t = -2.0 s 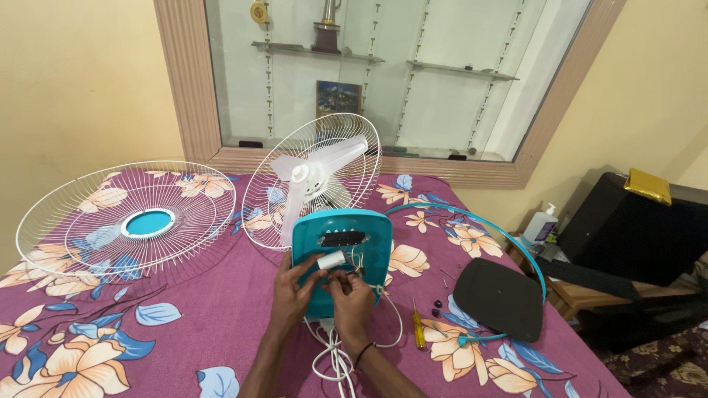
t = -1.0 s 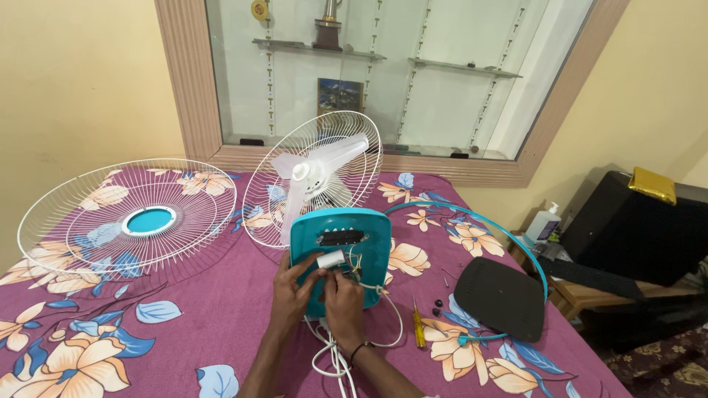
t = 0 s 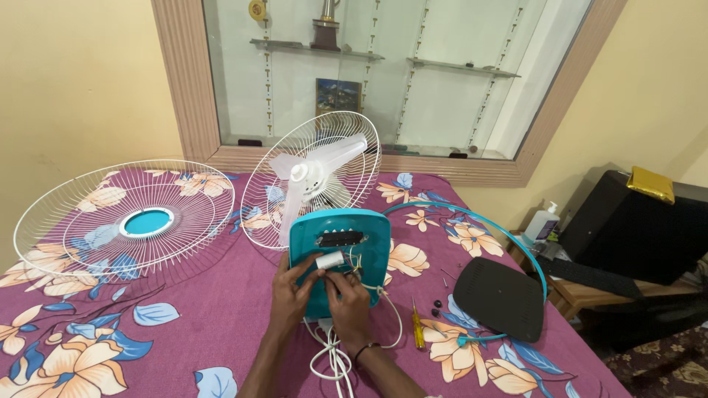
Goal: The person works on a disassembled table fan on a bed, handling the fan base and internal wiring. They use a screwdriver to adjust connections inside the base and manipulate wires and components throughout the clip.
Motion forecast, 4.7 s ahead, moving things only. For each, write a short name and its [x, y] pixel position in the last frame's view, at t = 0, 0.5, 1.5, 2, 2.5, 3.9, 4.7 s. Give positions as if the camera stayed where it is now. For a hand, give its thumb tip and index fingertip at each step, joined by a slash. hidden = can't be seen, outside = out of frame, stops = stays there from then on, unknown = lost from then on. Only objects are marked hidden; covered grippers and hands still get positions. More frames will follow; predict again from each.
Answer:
left hand: [325, 272]/[322, 255] [324, 271]/[321, 254] [325, 272]/[322, 255] [324, 272]/[322, 255] [324, 272]/[321, 255] [328, 274]/[316, 254] [320, 274]/[311, 268]
right hand: [327, 279]/[327, 272] [327, 279]/[328, 272] [328, 280]/[327, 273] [324, 281]/[333, 275] [327, 281]/[328, 275] [407, 294]/[404, 293] [423, 313]/[425, 315]

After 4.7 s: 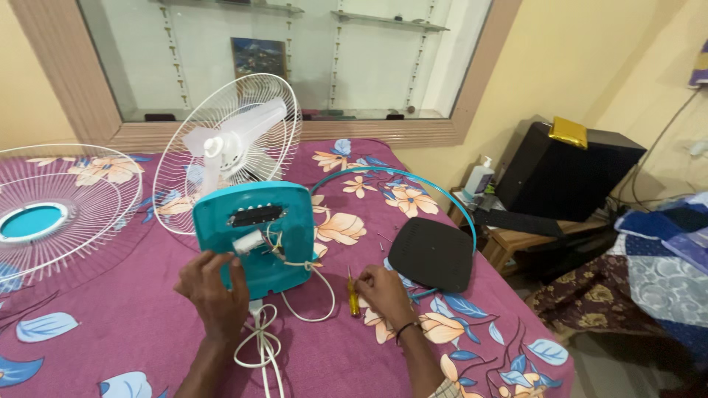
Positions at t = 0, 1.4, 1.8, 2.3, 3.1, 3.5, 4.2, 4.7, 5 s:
yellow-handled screwdriver: [353, 295] [328, 228] [321, 248] [327, 245] [331, 239] [319, 244] [308, 249] stops
left hand: [239, 259]/[227, 254] [220, 260]/[202, 249] [230, 251]/[206, 234] [285, 217]/[257, 161] [281, 229]/[284, 177] [273, 228]/[269, 195] [278, 227]/[270, 187] stops
right hand: [357, 283]/[360, 286] [323, 234]/[328, 223] [317, 250]/[321, 241] [326, 249]/[329, 238] [326, 241]/[332, 233] [318, 250]/[318, 233] [305, 254]/[304, 234] stops

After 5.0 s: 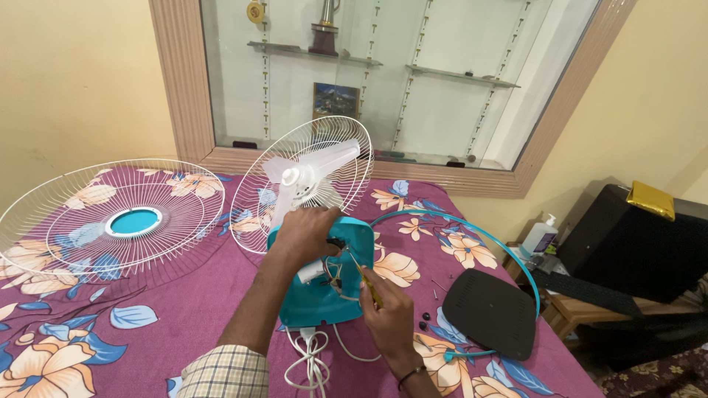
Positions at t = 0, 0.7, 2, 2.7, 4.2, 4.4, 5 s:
right hand: [362, 285]/[363, 266] [366, 274]/[363, 270] [364, 283]/[367, 269] [378, 274]/[362, 279] [364, 282]/[367, 267] [364, 280]/[369, 264] [376, 274]/[369, 282]

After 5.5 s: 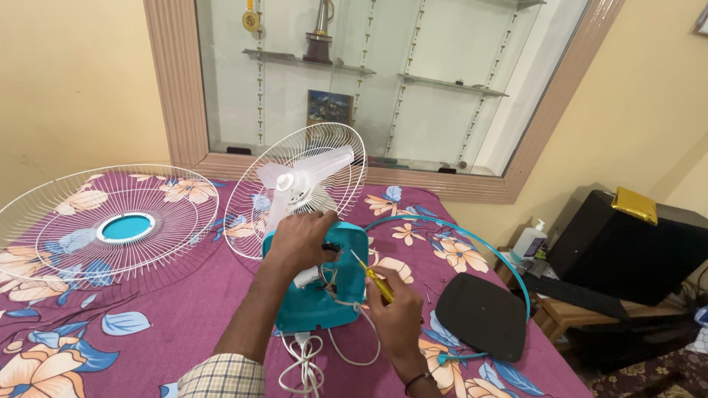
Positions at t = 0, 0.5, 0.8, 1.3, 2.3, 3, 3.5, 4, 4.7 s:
right hand: [368, 279]/[371, 268] [360, 287]/[363, 273] [358, 283]/[363, 272] [376, 278]/[365, 283] [363, 284]/[366, 271] [372, 278]/[361, 287] [367, 281]/[370, 271] [361, 284]/[365, 273] [358, 282]/[363, 280]

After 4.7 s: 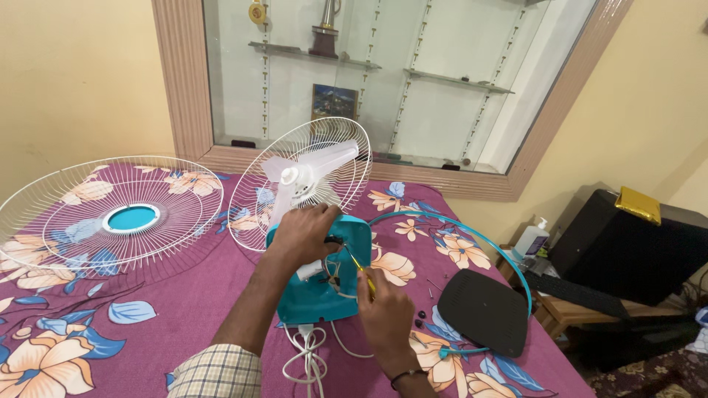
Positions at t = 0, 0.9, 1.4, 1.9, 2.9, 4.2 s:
right hand: [362, 277]/[367, 275] [364, 281]/[370, 269] [363, 279]/[368, 267] [375, 271]/[365, 282] [364, 277]/[368, 265] [361, 280]/[366, 266]

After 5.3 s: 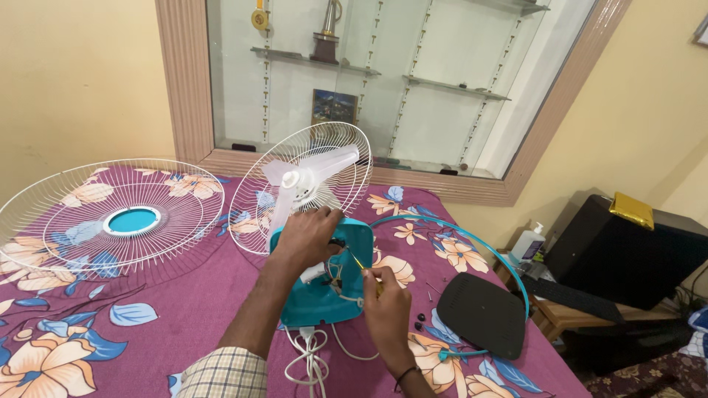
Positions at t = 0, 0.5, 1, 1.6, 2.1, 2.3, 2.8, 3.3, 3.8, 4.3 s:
yellow-handled screwdriver: [365, 273] [365, 273] [369, 278] [367, 273] [365, 269] [363, 270] [363, 274] [383, 271] [367, 272] [368, 272]
right hand: [367, 272]/[367, 278] [374, 276]/[371, 276] [367, 285]/[370, 271] [368, 282]/[370, 270] [366, 278]/[369, 266] [362, 276]/[369, 270] [372, 276]/[365, 286] [379, 273]/[380, 267] [366, 285]/[371, 275] [369, 278]/[373, 271]

